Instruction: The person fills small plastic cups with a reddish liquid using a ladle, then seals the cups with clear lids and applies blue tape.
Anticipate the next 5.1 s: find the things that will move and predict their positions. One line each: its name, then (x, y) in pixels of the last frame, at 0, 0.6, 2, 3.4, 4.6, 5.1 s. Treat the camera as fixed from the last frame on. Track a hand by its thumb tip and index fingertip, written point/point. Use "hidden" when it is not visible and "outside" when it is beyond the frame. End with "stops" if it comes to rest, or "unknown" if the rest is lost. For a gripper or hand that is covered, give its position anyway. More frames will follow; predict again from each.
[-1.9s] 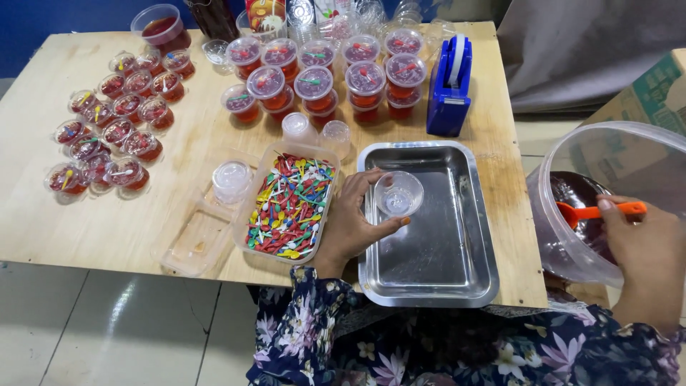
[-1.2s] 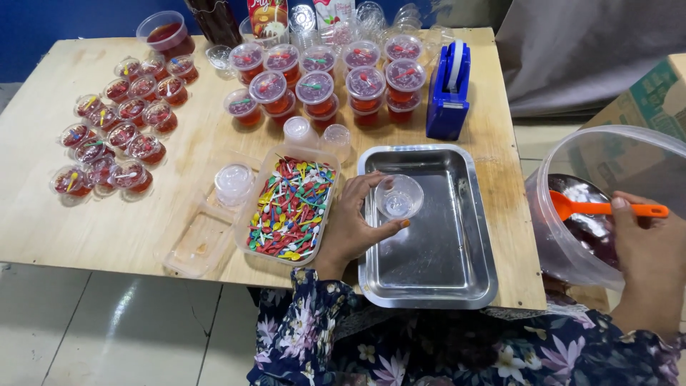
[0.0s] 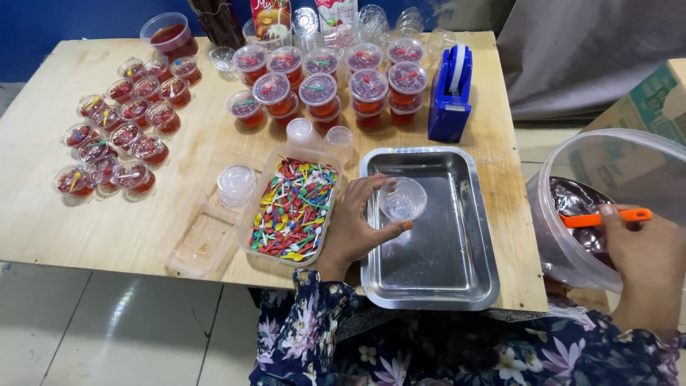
orange plastic ladle: (592, 220) (610, 208) (511, 185) (630, 202) (624, 210) (615, 191)
right hand: (609, 205)/(612, 212) (673, 204)/(650, 206) (579, 171)/(565, 182) (674, 206)/(668, 200) (678, 231)/(665, 221) unknown

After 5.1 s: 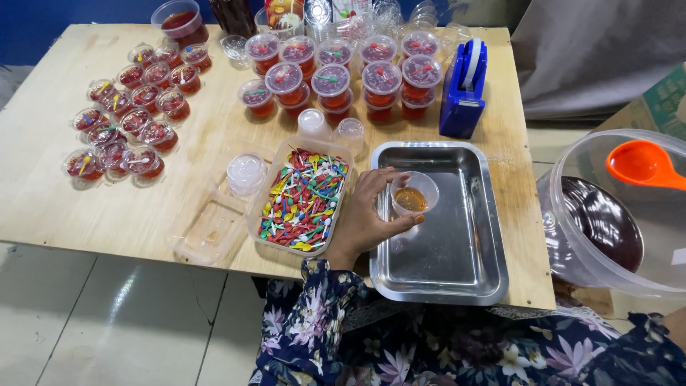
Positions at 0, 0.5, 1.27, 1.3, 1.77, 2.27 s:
orange plastic ladle: (621, 190) (612, 160) (493, 204) (492, 205) (512, 202) hidden

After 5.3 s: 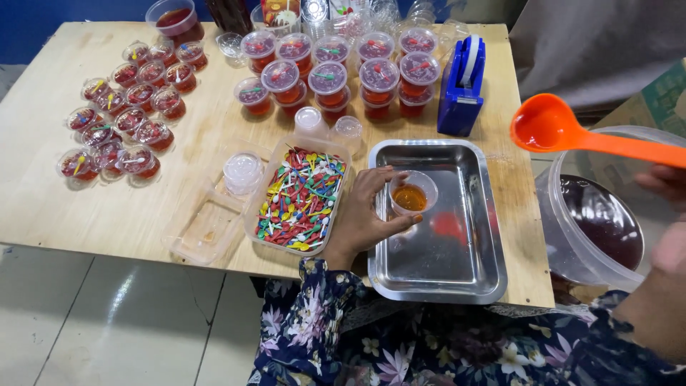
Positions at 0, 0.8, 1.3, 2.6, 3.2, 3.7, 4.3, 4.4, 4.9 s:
orange plastic ladle: (616, 145) (483, 200) (588, 169) (602, 206) (611, 202) (611, 201) (631, 194) (629, 188) (612, 149)
right hand: outside/(679, 154) (517, 223)/(515, 223) (677, 189)/(657, 182) (668, 194)/(646, 198) outside/(669, 202) outside/(676, 199) outside/(669, 207) unknown

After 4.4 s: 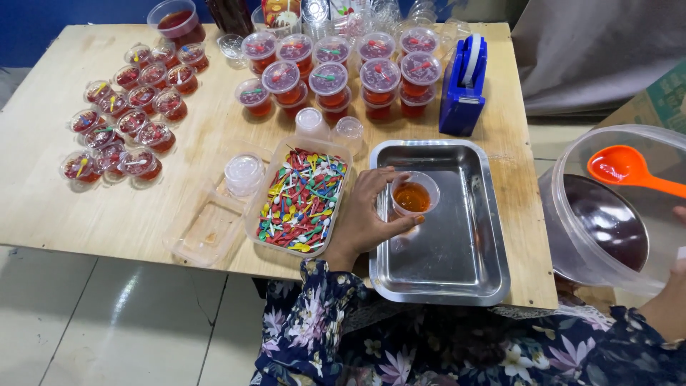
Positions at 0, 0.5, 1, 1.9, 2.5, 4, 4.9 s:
orange plastic ladle: (635, 187) (618, 147) (515, 191) (643, 162) (597, 204) (606, 202) (640, 192)

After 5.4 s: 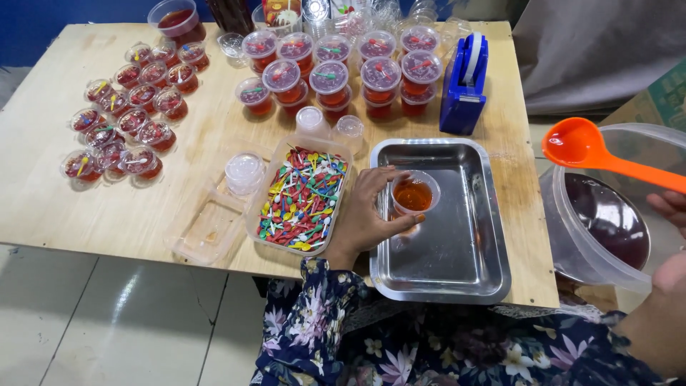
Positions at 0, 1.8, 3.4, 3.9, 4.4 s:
orange plastic ladle: hidden (651, 197) (613, 204) (625, 185) (640, 160)

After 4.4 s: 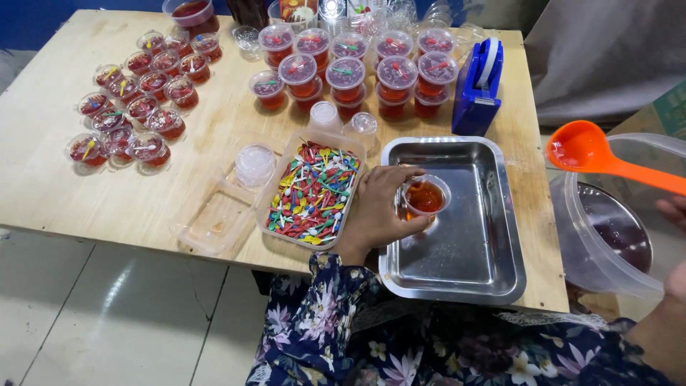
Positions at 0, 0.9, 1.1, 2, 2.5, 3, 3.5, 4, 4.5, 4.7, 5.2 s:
orange plastic ladle: (638, 173) (480, 215) (515, 193) (498, 174) stops
clear round plastic lid: (255, 162) (255, 162) (255, 162) (255, 162) (255, 162) (255, 162) (245, 160) (245, 142) (330, 129) (380, 157) (429, 196)
left hand: (431, 221)/(424, 175) (430, 227)/(420, 176) (432, 234)/(423, 174) (326, 218)/(317, 192) (177, 191)/(188, 170) (188, 135)/(208, 138) (196, 131)/(211, 142) (182, 117)/(203, 135) (252, 126)/(277, 117) (321, 159)/(340, 139) (406, 188)/(412, 170)
right hand: outside/(674, 196) (504, 243)/(506, 235) (551, 213)/(543, 213) (519, 188)/(546, 169) (353, 160)/(350, 119) (257, 144)/(257, 143) (252, 143)/(253, 145) (252, 131)/(254, 119) (334, 129)/(337, 109) (386, 151)/(390, 137) (447, 195)/(451, 184)

